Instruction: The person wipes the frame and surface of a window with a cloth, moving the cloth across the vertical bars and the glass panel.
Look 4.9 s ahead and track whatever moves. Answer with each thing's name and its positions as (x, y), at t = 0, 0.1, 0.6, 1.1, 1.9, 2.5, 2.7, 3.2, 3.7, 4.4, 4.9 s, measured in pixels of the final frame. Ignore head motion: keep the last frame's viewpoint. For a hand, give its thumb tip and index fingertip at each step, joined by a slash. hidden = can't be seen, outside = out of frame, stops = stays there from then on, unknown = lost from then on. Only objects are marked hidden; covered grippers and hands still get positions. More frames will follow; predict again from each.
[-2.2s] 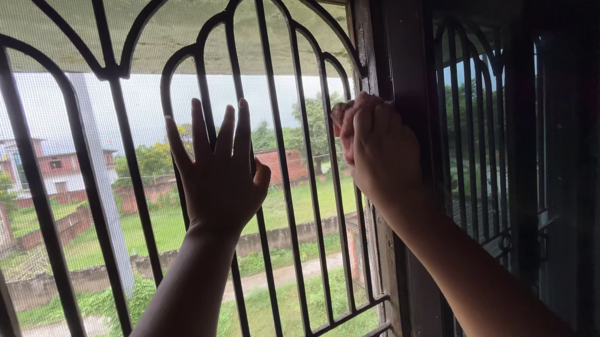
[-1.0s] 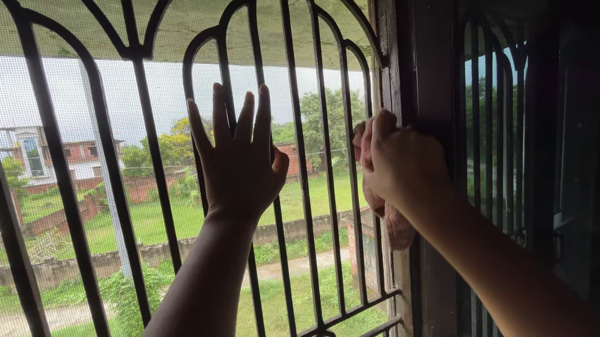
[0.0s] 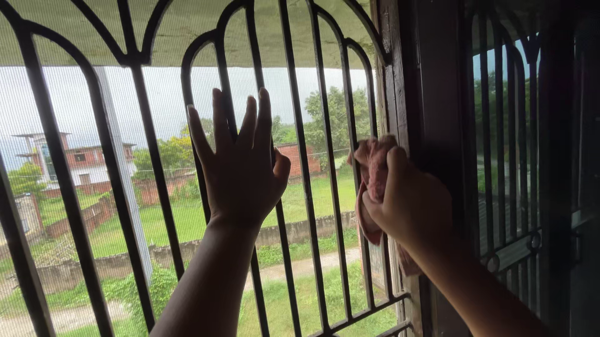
pink cleaning cloth: (373, 187) (375, 204) (386, 229) (358, 145) (371, 209) (375, 232) (380, 271) (336, 143) (338, 230) outside outside
left hand: (280, 154)/(261, 91) (279, 153)/(259, 91) (277, 153)/(260, 92) (272, 156)/(254, 94) (271, 156)/(256, 96) (276, 157)/(259, 97) (278, 157)/(263, 98) (275, 154)/(255, 92) (279, 164)/(258, 106) outside outside
right hand: (366, 190)/(388, 169) (365, 212)/(387, 183) (381, 220)/(401, 193) (347, 151)/(352, 101) (361, 192)/(372, 152) (363, 228)/(385, 184) (373, 269)/(380, 238) (323, 151)/(340, 95) (330, 237)/(327, 207) outside outside

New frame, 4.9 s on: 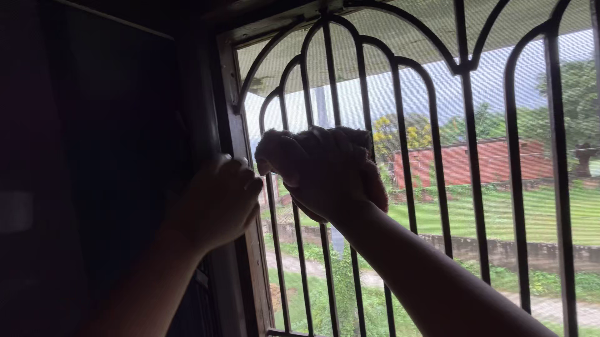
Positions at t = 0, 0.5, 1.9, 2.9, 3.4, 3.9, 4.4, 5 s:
pink cleaning cloth: (305, 164) (315, 168) (250, 92) (230, 86) (227, 161) (217, 77) (252, 228) (265, 207)
left hand: (258, 200)/(253, 184) (228, 113)/(217, 63) (168, 85)/(149, 17) (165, 79)/outside (190, 103)/(170, 40) (196, 107)/(165, 45) (204, 107)/(173, 41) (213, 108)/(188, 41)
right hand: (283, 155)/(274, 158) (286, 153)/(271, 158) (241, 93)/(263, 59) (236, 44)/(256, 25) (238, 136)/(244, 131) (215, 34)/(216, 1) (247, 196)/(242, 184) (253, 187)/(249, 177)

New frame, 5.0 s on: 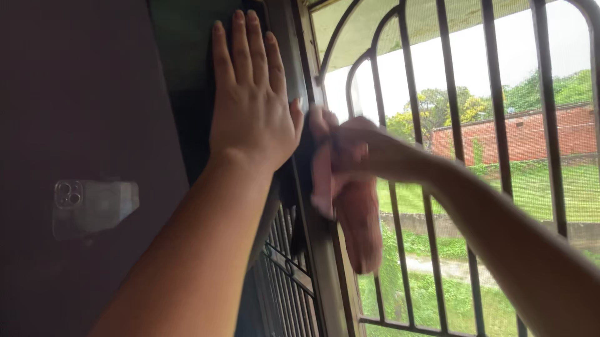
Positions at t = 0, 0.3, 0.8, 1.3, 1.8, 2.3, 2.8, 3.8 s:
pink cleaning cloth: (345, 192) (348, 265) (345, 177) (350, 281) (374, 331) outside outside outside
left hand: (294, 97)/(271, 32) (289, 97)/(265, 34) (290, 94)/(265, 32) (291, 89)/(262, 33) (355, 230)/(357, 179) (369, 262)/(369, 222) (370, 264)/(371, 223) outside
right hand: (332, 173)/(326, 163) (348, 290)/(326, 231) (330, 182)/(322, 159) (356, 308)/(334, 259) outside/(356, 312) outside outside outside

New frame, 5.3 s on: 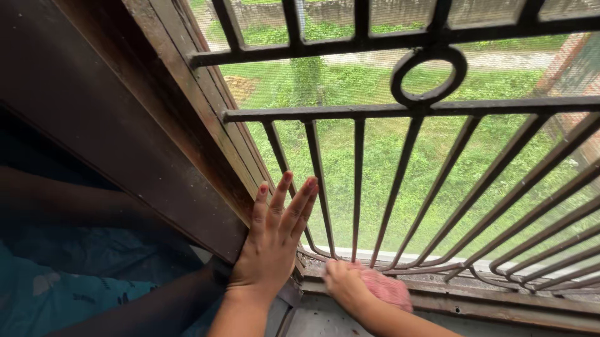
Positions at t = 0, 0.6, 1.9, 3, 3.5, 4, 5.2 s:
pink cleaning cloth: (380, 286) (365, 279) (346, 281) (395, 286) (354, 281) (409, 290) (401, 281)
left hand: (285, 227)/(314, 186) (285, 222)/(314, 183) (290, 231)/(311, 187) (280, 223)/(284, 176) (277, 229)/(280, 181) (281, 235)/(286, 183) (330, 198)/(302, 221)
right hand: (339, 285)/(339, 277) (362, 294)/(347, 283) (336, 295)/(329, 282) (398, 302)/(394, 286) (359, 300)/(349, 292) (416, 300)/(408, 289) (402, 292)/(395, 281)

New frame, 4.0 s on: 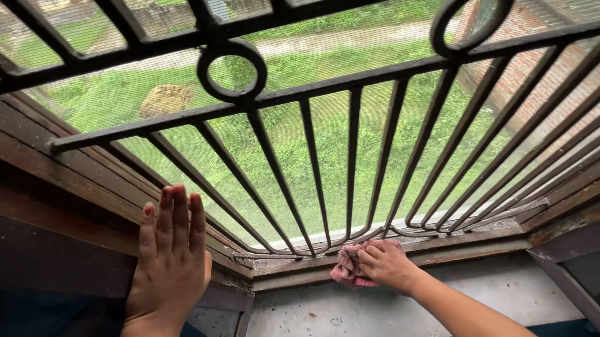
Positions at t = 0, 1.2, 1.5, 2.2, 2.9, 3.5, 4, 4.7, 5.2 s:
pink cleaning cloth: (358, 263) (349, 257) (371, 254) (395, 262) (457, 251) (378, 254) (386, 248) (365, 258) (349, 267)
left hand: (204, 250)/(194, 198) (244, 201)/(233, 228) (236, 211)/(242, 219) (244, 262)/(252, 252) (236, 241)/(250, 234) (236, 233)/(250, 243) (329, 235)/(343, 238) (320, 251)/(312, 243) (315, 265)/(290, 267)
right hand: (365, 271)/(357, 262) (352, 267)/(343, 259) (383, 263)/(371, 254) (399, 270)/(386, 267) (454, 258)/(440, 251) (410, 253)/(390, 234) (399, 247)/(387, 238) (438, 242)/(400, 236) (386, 279)/(383, 248)

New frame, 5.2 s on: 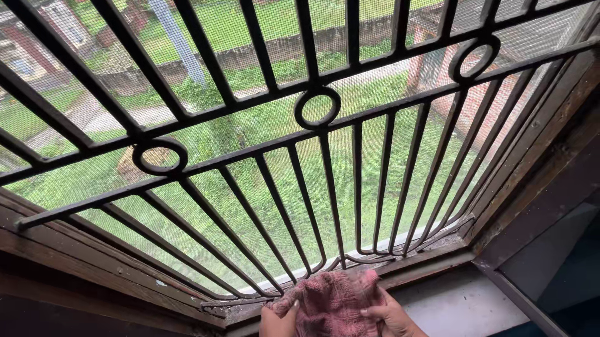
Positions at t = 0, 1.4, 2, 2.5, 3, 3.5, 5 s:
pink cleaning cloth: (330, 304) (379, 300) (416, 282) (348, 292) (369, 286) (448, 266) (247, 304)
left hand: (296, 306)/(273, 311) (282, 312)/(271, 292) (281, 300)/(268, 280) (315, 294)/(296, 301) (319, 270)/(283, 259) (303, 262)/(285, 267) (194, 300)/(184, 272)
right hand: (365, 313)/(361, 281) (372, 321)/(359, 305) (407, 302)/(397, 286) (335, 322)/(325, 312) (370, 310)/(357, 294) (443, 285)/(437, 273) outside/(236, 335)

